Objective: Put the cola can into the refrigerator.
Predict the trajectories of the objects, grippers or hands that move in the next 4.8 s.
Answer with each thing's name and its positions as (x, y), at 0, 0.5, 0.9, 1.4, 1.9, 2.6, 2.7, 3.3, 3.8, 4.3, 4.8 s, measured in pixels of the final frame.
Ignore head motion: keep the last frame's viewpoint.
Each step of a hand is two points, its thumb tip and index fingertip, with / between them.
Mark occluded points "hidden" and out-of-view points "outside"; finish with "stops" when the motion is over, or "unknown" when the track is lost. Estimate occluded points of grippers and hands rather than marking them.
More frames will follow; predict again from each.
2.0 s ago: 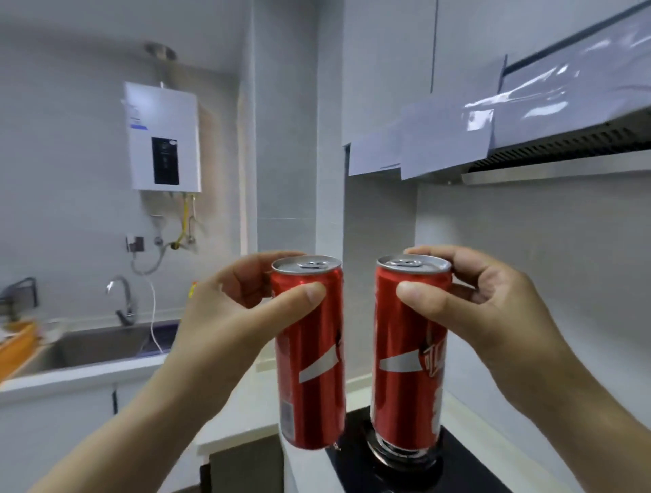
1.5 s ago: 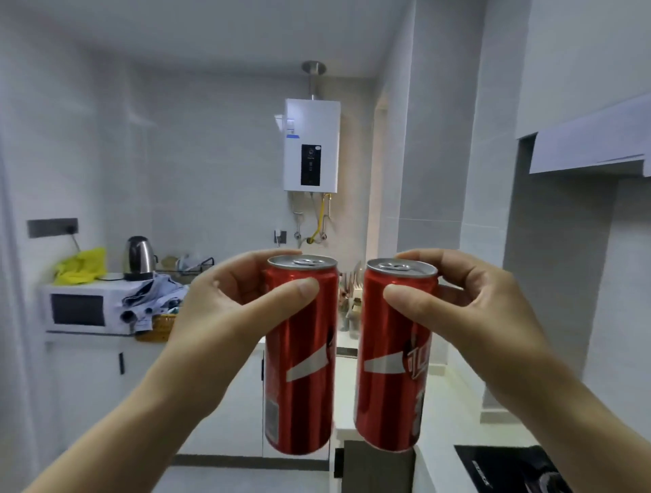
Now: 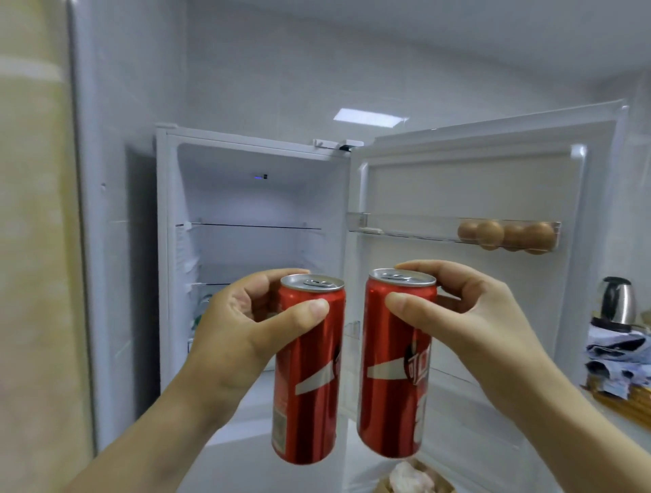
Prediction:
red cola can: (307, 370) (204, 315) (230, 273) (240, 256) (241, 247) (249, 250) (250, 250) (251, 250) (255, 249) (266, 249) (271, 247)
red cola can: (397, 364) (270, 310) (268, 274) (268, 262) (268, 251) (268, 253) (268, 252) (269, 253) (272, 253) (282, 251) (286, 249)
left hand: (321, 318)/(320, 277) (228, 287)/(237, 266) (238, 255)/(238, 241) (245, 243)/(245, 234) (251, 235)/(247, 231) (255, 241)/(249, 235) (256, 241)/(251, 236) (257, 257)/(253, 251) (262, 254)/(258, 250) (274, 253)/(267, 251) (278, 251)/(272, 248)
right hand: (395, 312)/(393, 270) (277, 281)/(286, 259) (269, 253)/(277, 238) (267, 245)/(275, 235) (269, 238)/(278, 229) (267, 242)/(273, 235) (267, 241)/(273, 235) (266, 257)/(270, 252) (268, 256)/(272, 251) (277, 252)/(283, 251) (282, 251)/(286, 249)

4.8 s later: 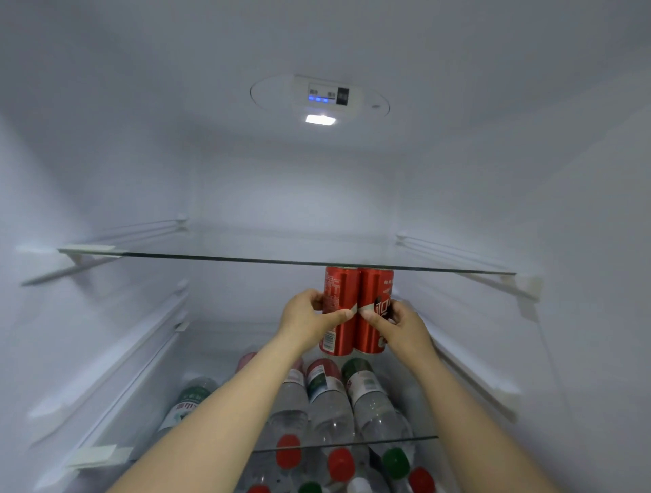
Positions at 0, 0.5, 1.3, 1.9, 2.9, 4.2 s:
red cola can: (341, 308) (347, 301) (346, 292) (345, 294) (349, 354) hidden
red cola can: (374, 307) (375, 298) (372, 294) (371, 294) (390, 357) hidden
left hand: (354, 308)/(336, 297) (360, 299)/(340, 289) (360, 291)/(340, 287) (345, 331)/(331, 313) unknown
right hand: (362, 308)/(367, 299) (373, 323)/(372, 313) (369, 323)/(376, 313) (368, 333)/(375, 321) unknown

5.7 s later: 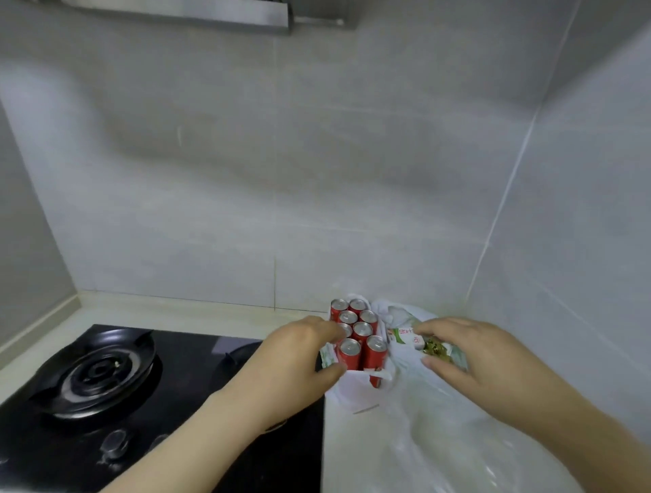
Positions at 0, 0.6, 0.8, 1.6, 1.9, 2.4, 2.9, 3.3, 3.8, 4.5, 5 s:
red cola can: (349, 359) (349, 359) (349, 359) (351, 357) (351, 356) (351, 342) (338, 285) (312, 227) (298, 204) (211, 258) hidden
red cola can: (374, 358) (374, 358) (374, 358) (373, 354) (374, 355) (379, 335) (383, 275) (383, 217) (361, 191) (269, 218) hidden
left hand: (349, 357)/(354, 320) (342, 337)/(342, 330) (346, 343)/(343, 341) (356, 356)/(340, 348) (360, 357)/(345, 353) (362, 343)/(347, 340) (346, 279)/(335, 267) (318, 205)/(311, 198) (328, 173)/(304, 168) (229, 230)/(189, 209) unknown
right hand: (419, 356)/(404, 330) (389, 330)/(385, 324) (386, 334)/(386, 329) (369, 354)/(373, 337) (369, 357)/(374, 340) (372, 339)/(377, 322) (378, 277)/(384, 256) (375, 200)/(383, 174) (361, 170)/(358, 140) (251, 205)/(234, 170) unknown

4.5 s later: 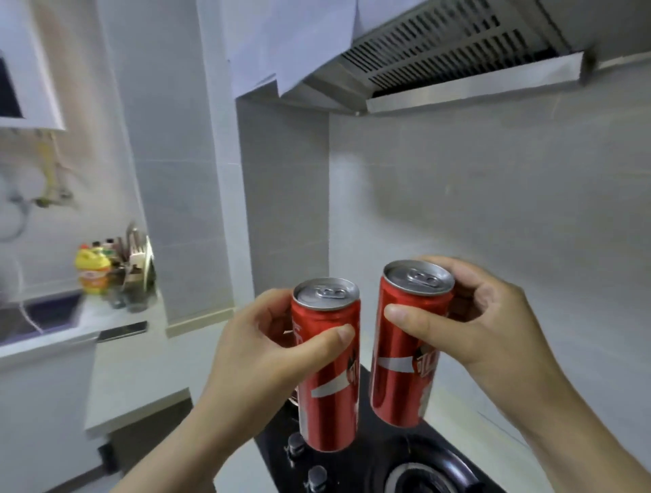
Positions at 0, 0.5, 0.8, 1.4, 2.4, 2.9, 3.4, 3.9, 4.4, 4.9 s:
red cola can: (328, 365) outside hidden hidden hidden hidden hidden hidden hidden hidden
red cola can: (410, 344) outside outside hidden hidden hidden hidden hidden hidden hidden
left hand: (352, 344)/(340, 303) outside unknown
right hand: (392, 322)/(396, 272) outside outside unknown

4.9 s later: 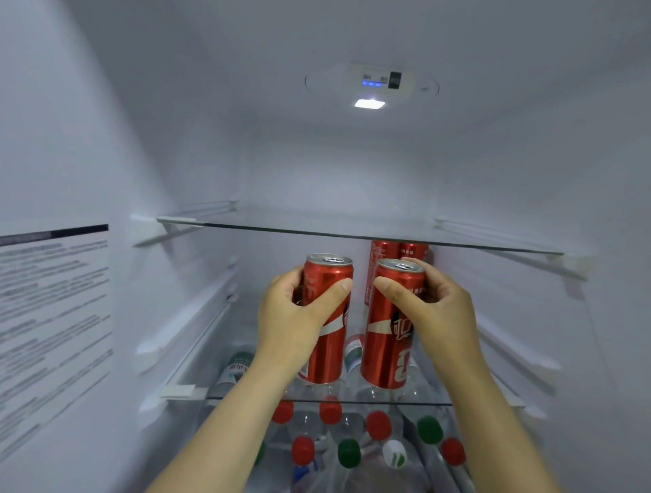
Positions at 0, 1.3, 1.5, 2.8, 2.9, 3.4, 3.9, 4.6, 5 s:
red cola can: (324, 320) (323, 316) (324, 316) (315, 281) (319, 278) (328, 272) stops
red cola can: (393, 324) (371, 292) (367, 284) (355, 271) stops
left hand: (351, 282)/(341, 279) (339, 324)/(326, 296) (339, 325)/(326, 294) (329, 283)/(312, 273) (331, 280)/(316, 274) (340, 274)/(325, 266) (341, 271)/(325, 263) (330, 295)/(302, 281) (350, 322)/(338, 300)
right hand: (380, 284)/(392, 258) (355, 299)/(366, 285) (353, 291)/(363, 282) (352, 303)/(355, 293) (351, 302)/(354, 292) (351, 301)/(354, 293) (349, 302)/(351, 294) (357, 305)/(358, 296) (381, 321)/(381, 303)

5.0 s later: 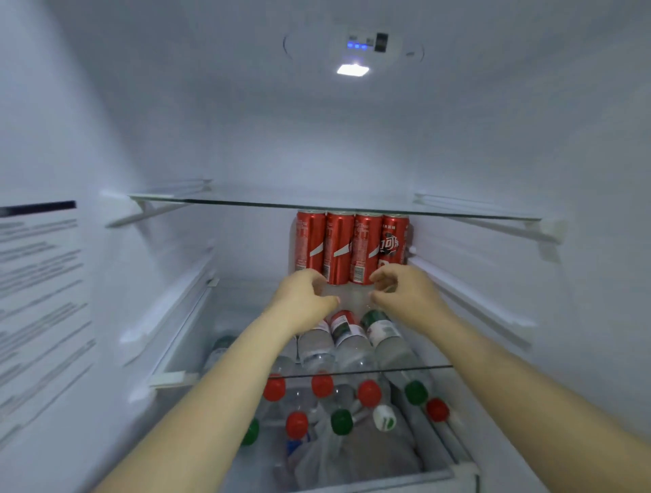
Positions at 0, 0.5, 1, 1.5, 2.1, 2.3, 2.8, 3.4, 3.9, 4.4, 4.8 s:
left hand: (338, 298)/(324, 277) (448, 377)/(447, 318) unknown
right hand: (367, 295)/(366, 278) (517, 386)/(497, 333) unknown

